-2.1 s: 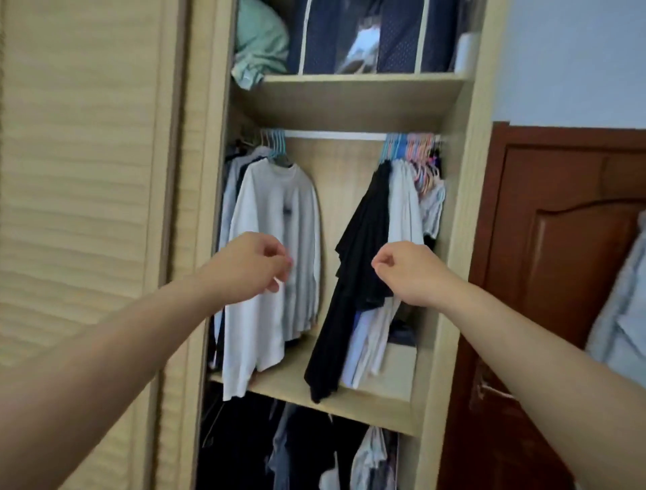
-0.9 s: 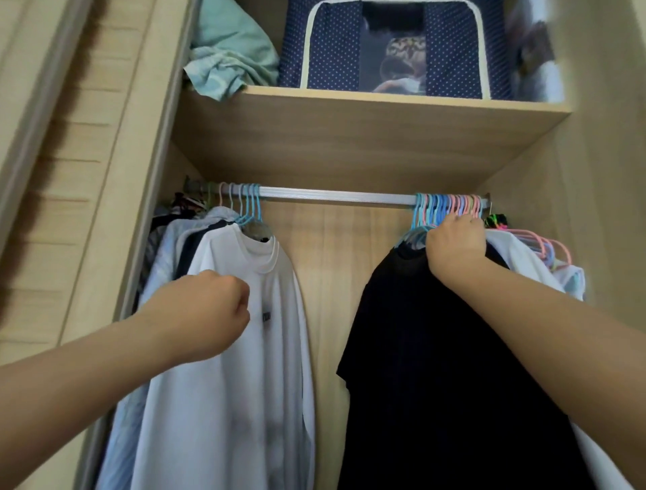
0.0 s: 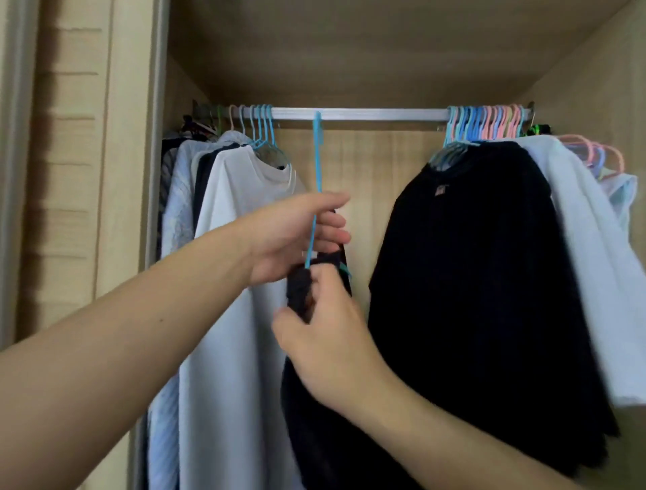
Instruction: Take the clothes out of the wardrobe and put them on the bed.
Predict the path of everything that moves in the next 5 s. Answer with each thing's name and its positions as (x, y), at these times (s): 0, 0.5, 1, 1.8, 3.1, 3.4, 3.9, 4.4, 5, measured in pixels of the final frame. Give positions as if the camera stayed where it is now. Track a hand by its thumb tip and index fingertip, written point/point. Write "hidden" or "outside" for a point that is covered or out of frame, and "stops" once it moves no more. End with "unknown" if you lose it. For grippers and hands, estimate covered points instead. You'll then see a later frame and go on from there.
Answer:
black T-shirt with teal XL tag: (328, 434) (253, 421) (257, 410) (245, 400) hidden hidden hidden hidden hidden
plain black T-shirt on blue hanger: (474, 313) (474, 313) (486, 305) (431, 293) hidden hidden hidden hidden hidden
left hand: (350, 210)/(351, 225) (200, 245)/(190, 237) (206, 251)/(191, 244) (204, 262)/(188, 246) outside unknown
right hand: (273, 306)/(286, 284) (385, 230)/(390, 229) (475, 166)/(487, 152) (398, 146)/(396, 146) unknown

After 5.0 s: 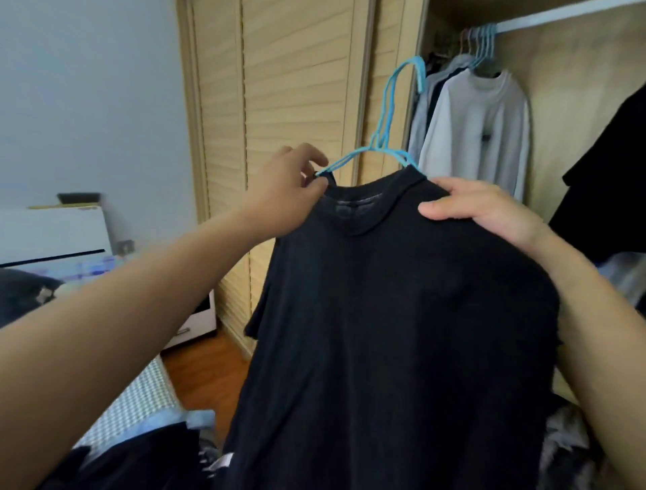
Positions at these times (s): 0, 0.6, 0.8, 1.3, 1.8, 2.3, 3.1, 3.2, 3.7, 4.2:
black T-shirt with teal XL tag: (260, 308) outside outside hidden hidden hidden hidden hidden hidden hidden
plain black T-shirt on blue hanger: (404, 354) (249, 408) outside outside stops
black T-shirt with small chest logo: (611, 187) (611, 187) (611, 187) (611, 187) (611, 187) (611, 187) (611, 187) (611, 187) (568, 154) (536, 146)
left hand: (322, 181)/(325, 170) (108, 329)/(115, 326) outside outside outside (431, 443)/(443, 444) (495, 142)/(499, 148) (496, 128)/(502, 134) (440, 115)/(437, 118) (431, 106)/(424, 109)
right hand: (422, 211)/(403, 193) (67, 380)/(89, 345) outside outside outside (554, 489)/(539, 477) (573, 159)/(561, 164) (585, 135)/(575, 144) outside (616, 58)/(627, 56)

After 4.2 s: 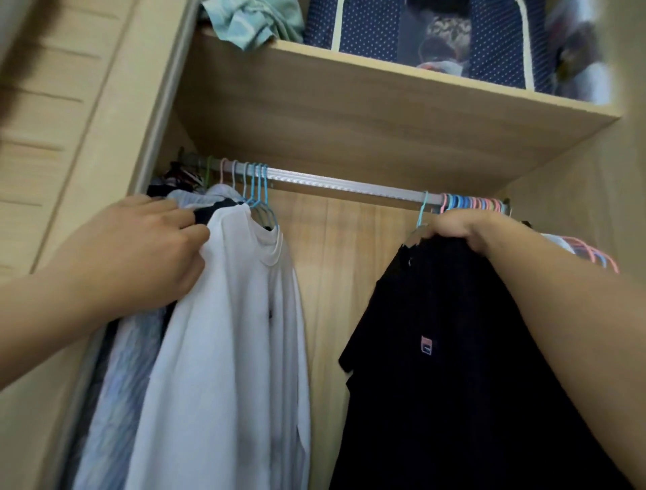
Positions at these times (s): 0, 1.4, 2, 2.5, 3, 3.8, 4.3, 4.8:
black T-shirt with small chest logo: (444, 374) (211, 426) (210, 419) (209, 411) outside hidden hidden hidden
black T-shirt on pink hanger: hidden (473, 407) (462, 375) (400, 360) outside hidden hidden hidden
left hand: (190, 247)/(170, 251) (225, 275)/(215, 277) (226, 273)/(223, 272) (220, 275)/(219, 274) (274, 314)/(255, 332) unknown
right hand: (430, 240)/(429, 241) (414, 254)/(417, 248) (456, 236)/(460, 233) (409, 217)/(410, 216) (364, 371)/(363, 353) unknown

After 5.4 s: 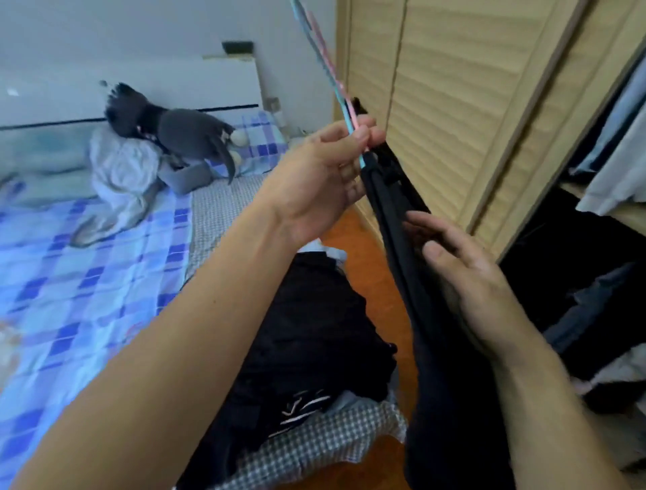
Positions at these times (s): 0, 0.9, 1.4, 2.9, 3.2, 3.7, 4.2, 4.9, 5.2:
black T-shirt on pink hanger: (474, 394) (258, 318) stops
left hand: (367, 139)/(371, 128) (214, 328)/(221, 326) (573, 274)/(593, 284) outside outside outside outside outside outside
right hand: (422, 243)/(405, 214) (282, 325)/(284, 323) outside unknown

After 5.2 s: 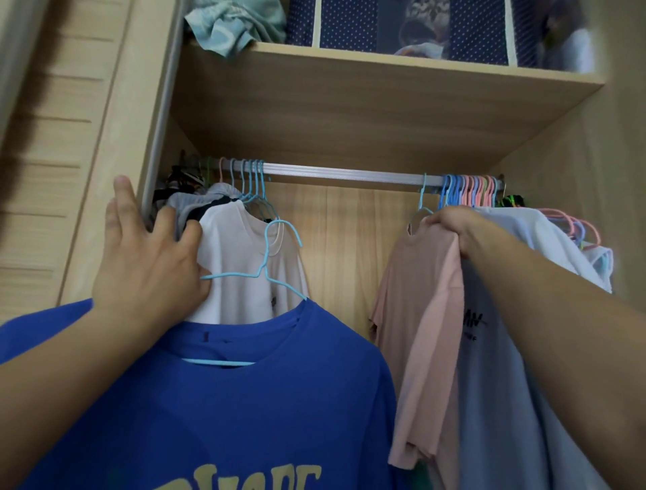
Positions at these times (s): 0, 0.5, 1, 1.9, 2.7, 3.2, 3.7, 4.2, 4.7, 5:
royal blue printed T-shirt: (232, 429) (227, 454) outside hidden hidden hidden hidden hidden hidden hidden
pink printed T-shirt: (424, 343) (434, 366) outside hidden hidden hidden hidden hidden hidden hidden
left hand: (196, 267)/(174, 239) (188, 264)/(165, 236) (153, 340)/(150, 344) unknown
right hand: (420, 227)/(422, 231) (419, 232)/(421, 232) outside/(486, 453) unknown

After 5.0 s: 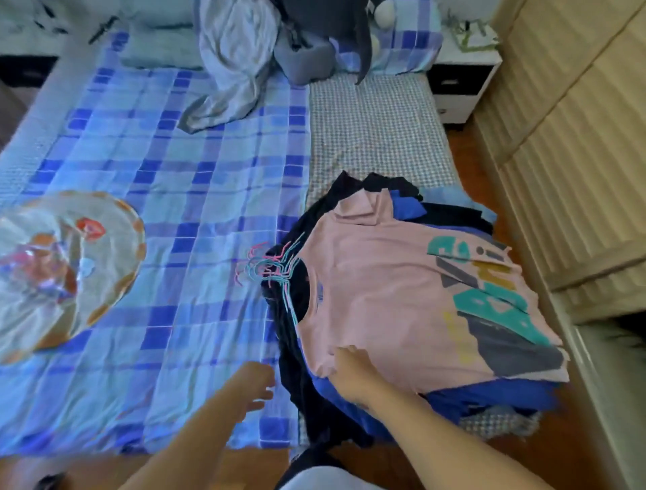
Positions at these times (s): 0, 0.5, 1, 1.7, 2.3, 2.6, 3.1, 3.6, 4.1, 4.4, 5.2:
left hand: (272, 379)/(274, 378) (527, 332)/(527, 337) unknown
right hand: (332, 371)/(335, 357) (623, 361)/(603, 353) unknown

